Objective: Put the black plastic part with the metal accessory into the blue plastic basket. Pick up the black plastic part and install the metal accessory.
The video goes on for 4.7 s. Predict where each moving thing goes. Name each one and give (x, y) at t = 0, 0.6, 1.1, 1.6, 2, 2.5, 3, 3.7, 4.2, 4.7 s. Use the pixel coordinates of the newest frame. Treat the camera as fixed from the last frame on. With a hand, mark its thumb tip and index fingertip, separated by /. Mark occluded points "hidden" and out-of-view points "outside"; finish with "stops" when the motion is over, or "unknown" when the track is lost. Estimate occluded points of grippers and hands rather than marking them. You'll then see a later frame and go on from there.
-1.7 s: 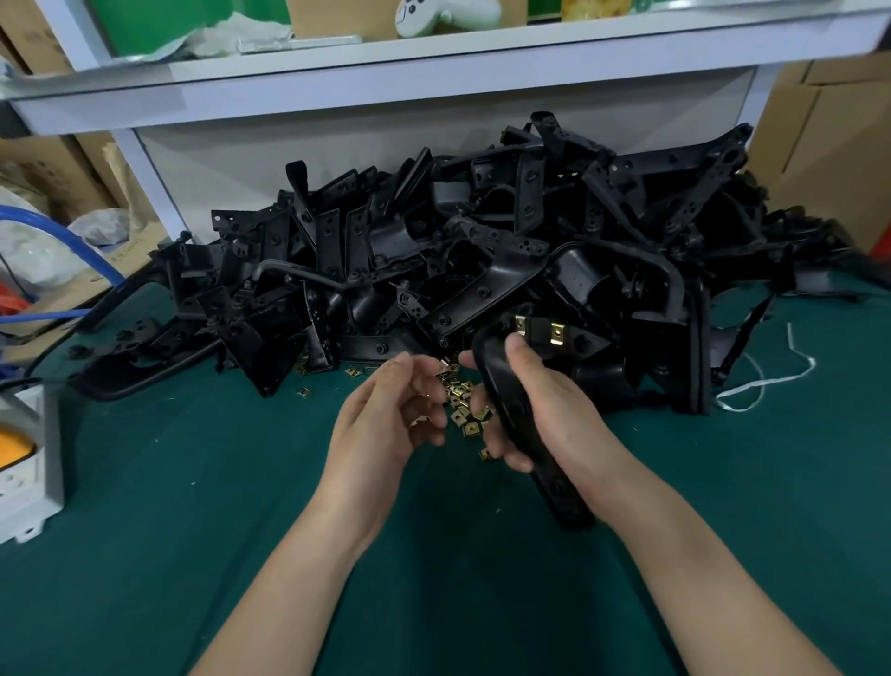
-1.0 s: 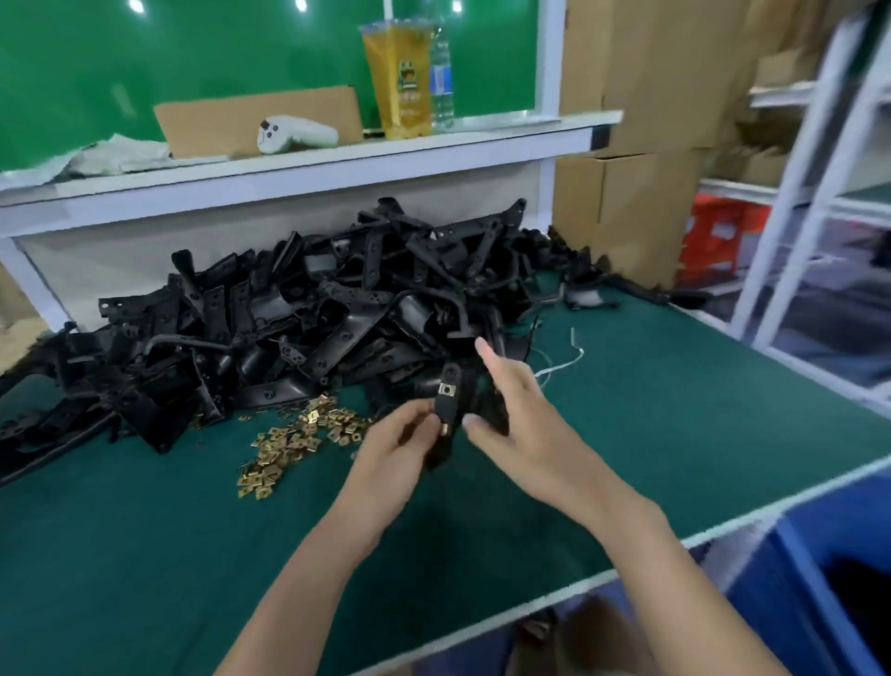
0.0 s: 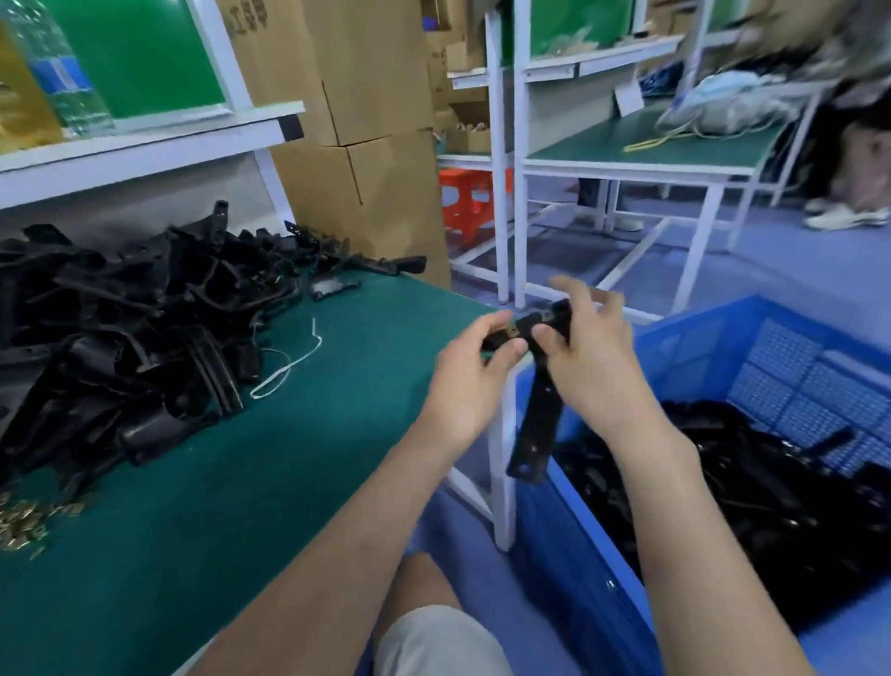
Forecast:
black plastic bracket: outside outside outside outside outside outside (60, 454) (54, 535) (72, 530) (64, 528)
left hand: (518, 347)/(505, 312) (248, 416)/(237, 374) outside outside outside outside outside outside outside outside
right hand: (541, 327)/(551, 283) (247, 400)/(257, 347) (27, 496)/(30, 446) (49, 489)/(53, 460) (51, 476)/(49, 455) outside (65, 440)/(20, 453) outside/(66, 510) (1, 455)/(82, 515) outside/(79, 516)

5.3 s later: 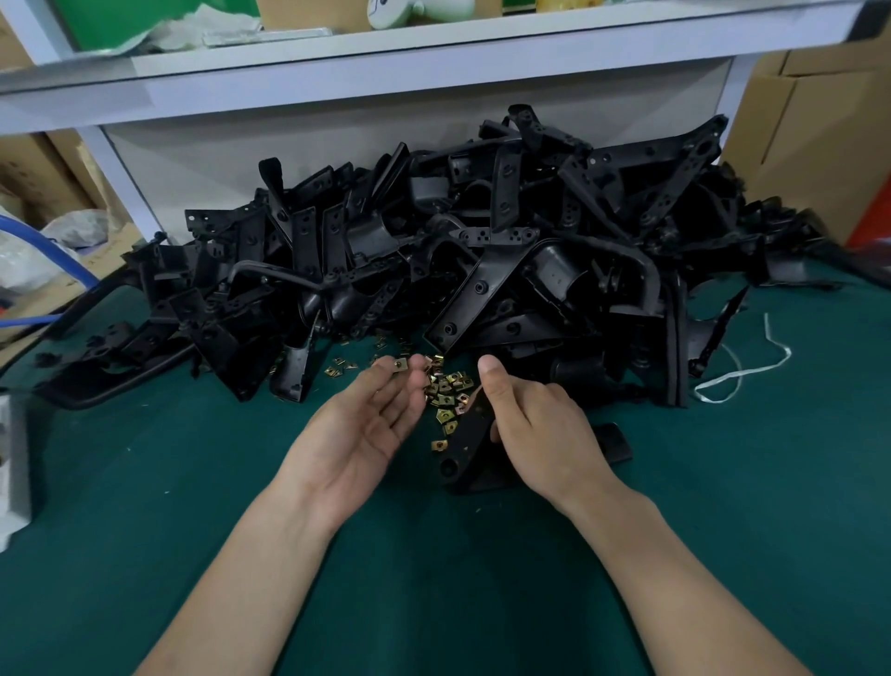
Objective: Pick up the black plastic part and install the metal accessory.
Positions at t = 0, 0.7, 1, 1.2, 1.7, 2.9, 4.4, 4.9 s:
black plastic bracket: (484, 446) (485, 447) (484, 447) (483, 447) (484, 448) (479, 451) (489, 425) (495, 427)
brass clip nut: (401, 364) (386, 364) (374, 363) (375, 361) (411, 356) (457, 401) (478, 387) (483, 395)
left hand: (394, 361)/(396, 356) (391, 363)/(416, 351) (386, 373)/(407, 341) (386, 372)/(406, 344) (400, 365)/(417, 354) (452, 392)/(464, 402) (491, 411)/(476, 381) (487, 416)/(482, 390)
right hand: (492, 360)/(494, 432) (493, 360)/(497, 430) (493, 361)/(497, 430) (493, 361)/(497, 430) (493, 361)/(498, 431) (486, 368)/(503, 439) (517, 347)/(507, 425) (510, 350)/(515, 424)

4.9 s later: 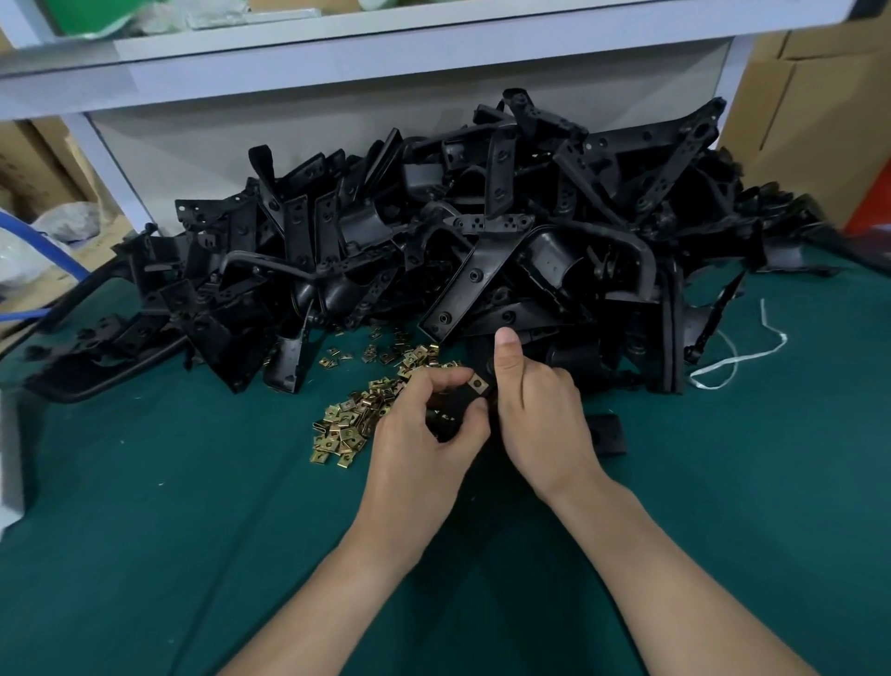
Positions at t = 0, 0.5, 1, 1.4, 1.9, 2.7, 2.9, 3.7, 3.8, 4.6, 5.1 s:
black plastic bracket: (490, 415) (493, 409) (491, 410) (486, 421) (472, 457) (470, 467) (475, 467) (477, 467) (478, 467) (471, 474) (467, 480)
brass clip nut: (477, 383) (491, 377) (490, 379) (482, 390) (459, 424) (454, 431) (457, 428) (460, 427) (459, 428) (451, 437) (444, 449)
brass clip nut: hidden hidden hidden (396, 363) (426, 369) (445, 367) stops
left hand: (481, 405)/(477, 379) (410, 396)/(375, 361) (384, 385)/(384, 380) (379, 356)/(394, 342) (411, 359)/(424, 347) (440, 373)/(445, 354) (438, 370)/(448, 348) (427, 363)/(438, 347) (428, 363)/(436, 351) (428, 365)/(438, 356) (434, 371)/(442, 352)
right hand: (504, 338)/(509, 412) (524, 328)/(531, 409) (518, 333)/(529, 410) (505, 336)/(523, 413) (458, 361)/(448, 387) (449, 365)/(438, 399) (446, 362)/(427, 386) (445, 358)/(441, 394) (445, 360)/(440, 395) (439, 374)/(438, 380) (444, 380)/(442, 375)

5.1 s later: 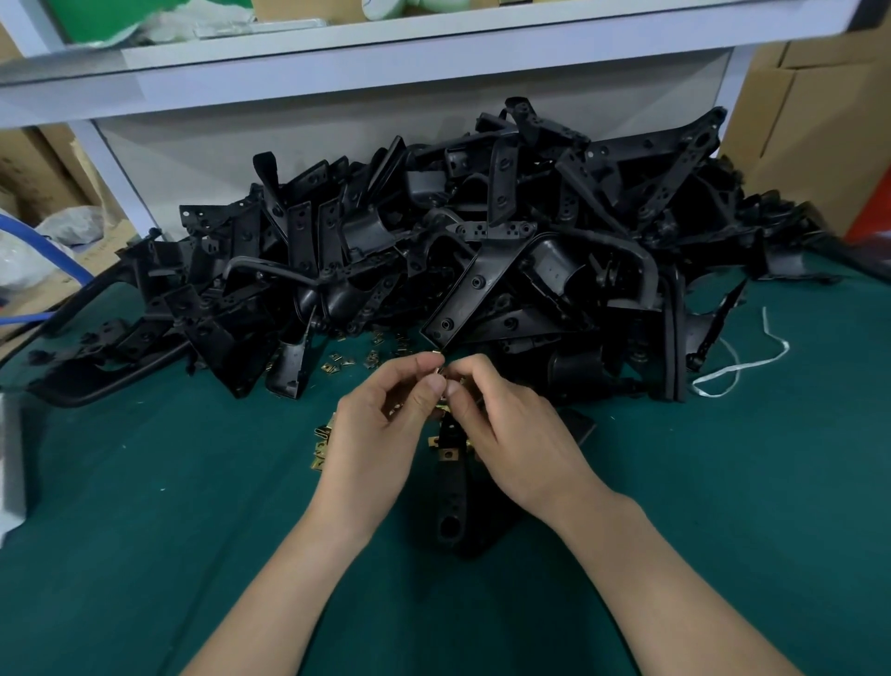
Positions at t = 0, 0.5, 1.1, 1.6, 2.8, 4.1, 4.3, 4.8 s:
left hand: (436, 378)/(444, 359) (429, 374)/(441, 362) (430, 375)/(440, 370) (429, 377)/(438, 365) (431, 382)/(445, 359) (432, 379)/(452, 372) (432, 378)/(451, 378) (428, 376)/(439, 384)
right hand: (447, 387)/(445, 381) (442, 387)/(454, 392) (463, 374)/(466, 400) (445, 383)/(439, 377) (447, 381)/(436, 375) (450, 381)/(445, 388) (451, 380)/(444, 385) (441, 392)/(437, 371)

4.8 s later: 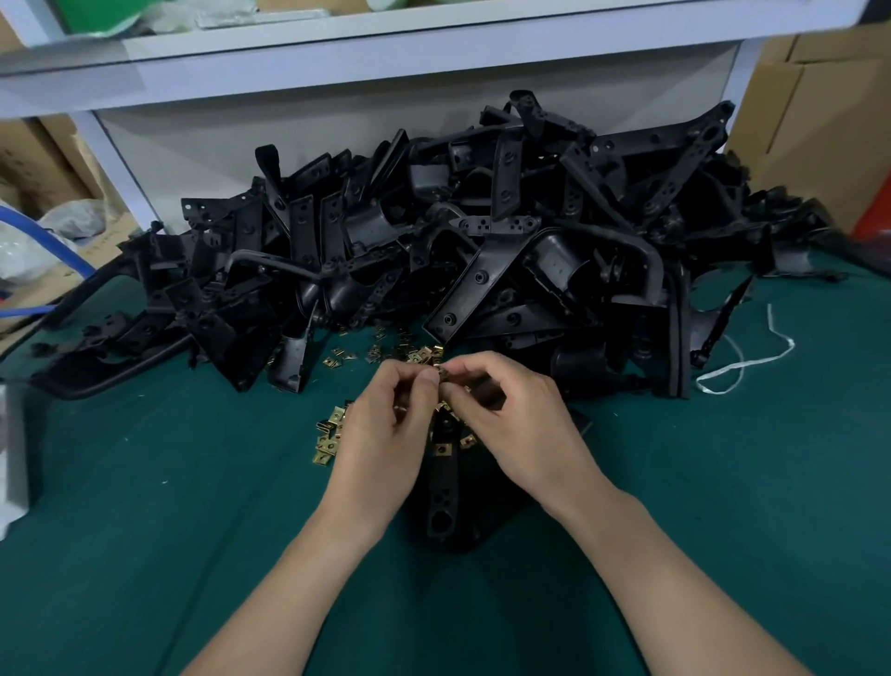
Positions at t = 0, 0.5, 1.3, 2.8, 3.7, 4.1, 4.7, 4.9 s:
black plastic bracket: (462, 479) (462, 479) (462, 479) (494, 430) (510, 410) stops
brass clip nut: (443, 449) (443, 449) (443, 449) (485, 392) (512, 373) (505, 377) stops
brass clip nut: (441, 375) (451, 377) (402, 356) (421, 360) (471, 415) (474, 413) (485, 420) (486, 420)
left hand: (430, 371)/(442, 379) (445, 389)/(447, 373) (390, 359)/(406, 346) (415, 370)/(421, 349) (460, 402)/(481, 401) (467, 401)/(485, 395) (477, 408)/(493, 405) (476, 402)/(495, 396)
right hand: (443, 387)/(439, 366) (458, 375)/(450, 361) (470, 368)/(465, 348) (489, 351)/(474, 369) (522, 334)/(499, 343) (514, 336)/(493, 346) (523, 341)/(495, 347) (527, 340)/(496, 342)

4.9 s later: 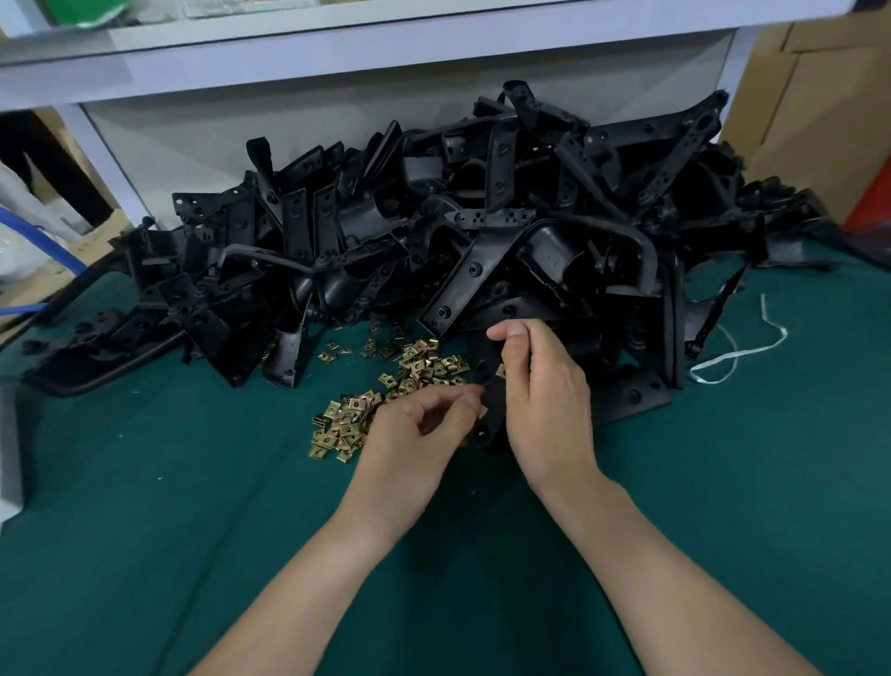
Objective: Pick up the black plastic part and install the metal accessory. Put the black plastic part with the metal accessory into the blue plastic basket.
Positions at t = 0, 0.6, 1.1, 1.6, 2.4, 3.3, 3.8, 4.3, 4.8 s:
black plastic bracket: (501, 404) (501, 392) (499, 399) (473, 355) (463, 352) (469, 362) (690, 435) hidden hidden
brass clip nut: (501, 371) (515, 359) (510, 364) (484, 332) (478, 330) (489, 339) (721, 401) hidden hidden
brass clip nut: (482, 411) (479, 382) (484, 399) (442, 356) (436, 352) (441, 361) (660, 429) hidden hidden
left hand: (472, 394)/(491, 387) (504, 413)/(482, 375) (498, 421)/(484, 408) (447, 379)/(442, 337) (438, 371)/(432, 333) (454, 378)/(439, 343) (681, 460)/(698, 427) outside outside
right hand: (522, 331)/(492, 334) (542, 326)/(512, 325) (536, 331)/(506, 330) (486, 336)/(483, 301) (479, 359)/(466, 311) (479, 373)/(482, 315) (805, 383)/(757, 364) unknown

